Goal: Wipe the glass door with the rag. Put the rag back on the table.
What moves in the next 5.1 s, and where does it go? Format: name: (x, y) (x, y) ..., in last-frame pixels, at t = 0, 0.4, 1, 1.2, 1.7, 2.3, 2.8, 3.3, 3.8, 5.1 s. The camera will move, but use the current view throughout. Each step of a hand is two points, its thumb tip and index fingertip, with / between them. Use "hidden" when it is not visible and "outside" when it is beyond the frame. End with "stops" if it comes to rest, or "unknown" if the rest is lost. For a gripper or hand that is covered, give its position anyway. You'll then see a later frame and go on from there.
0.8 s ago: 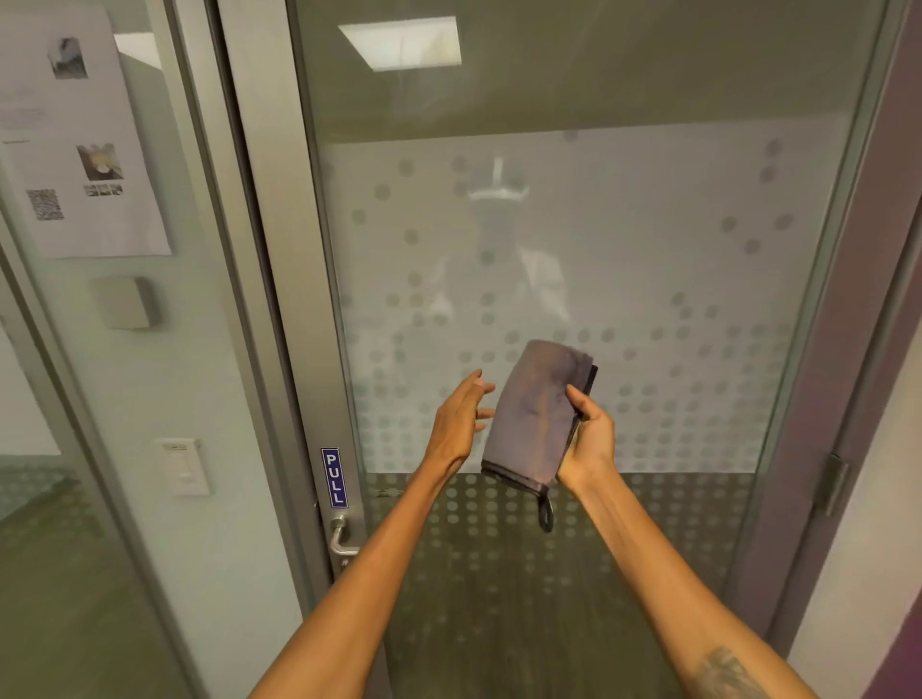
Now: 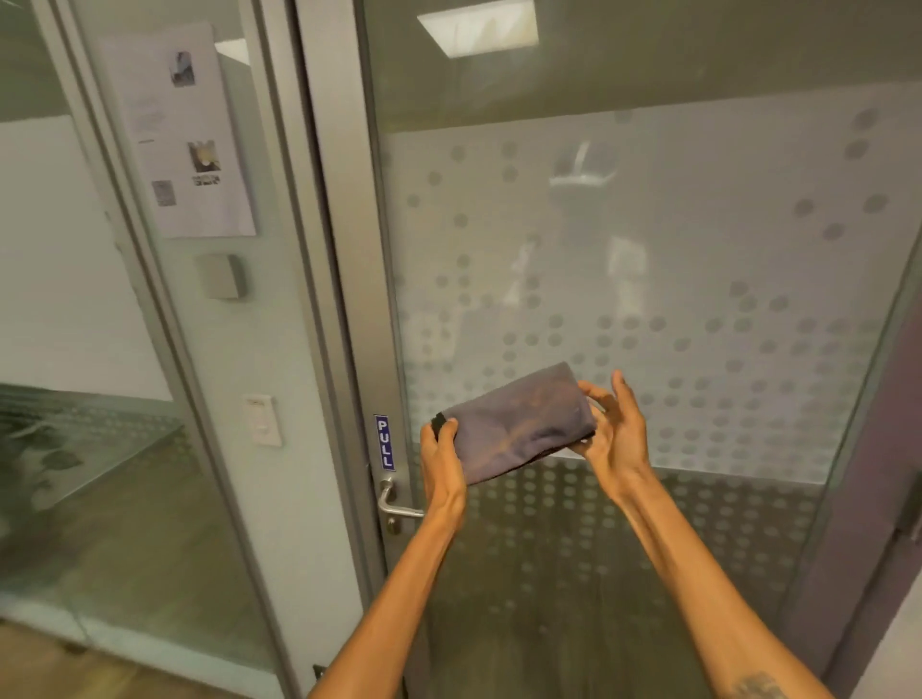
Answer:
folded gray rag: (516, 422) (333, 478) outside outside hidden hidden hidden hidden hidden hidden
left hand: (448, 424)/(453, 425) (233, 475)/(241, 478) outside unknown
right hand: (596, 381)/(566, 389) (384, 444)/(376, 439) outside outside unknown

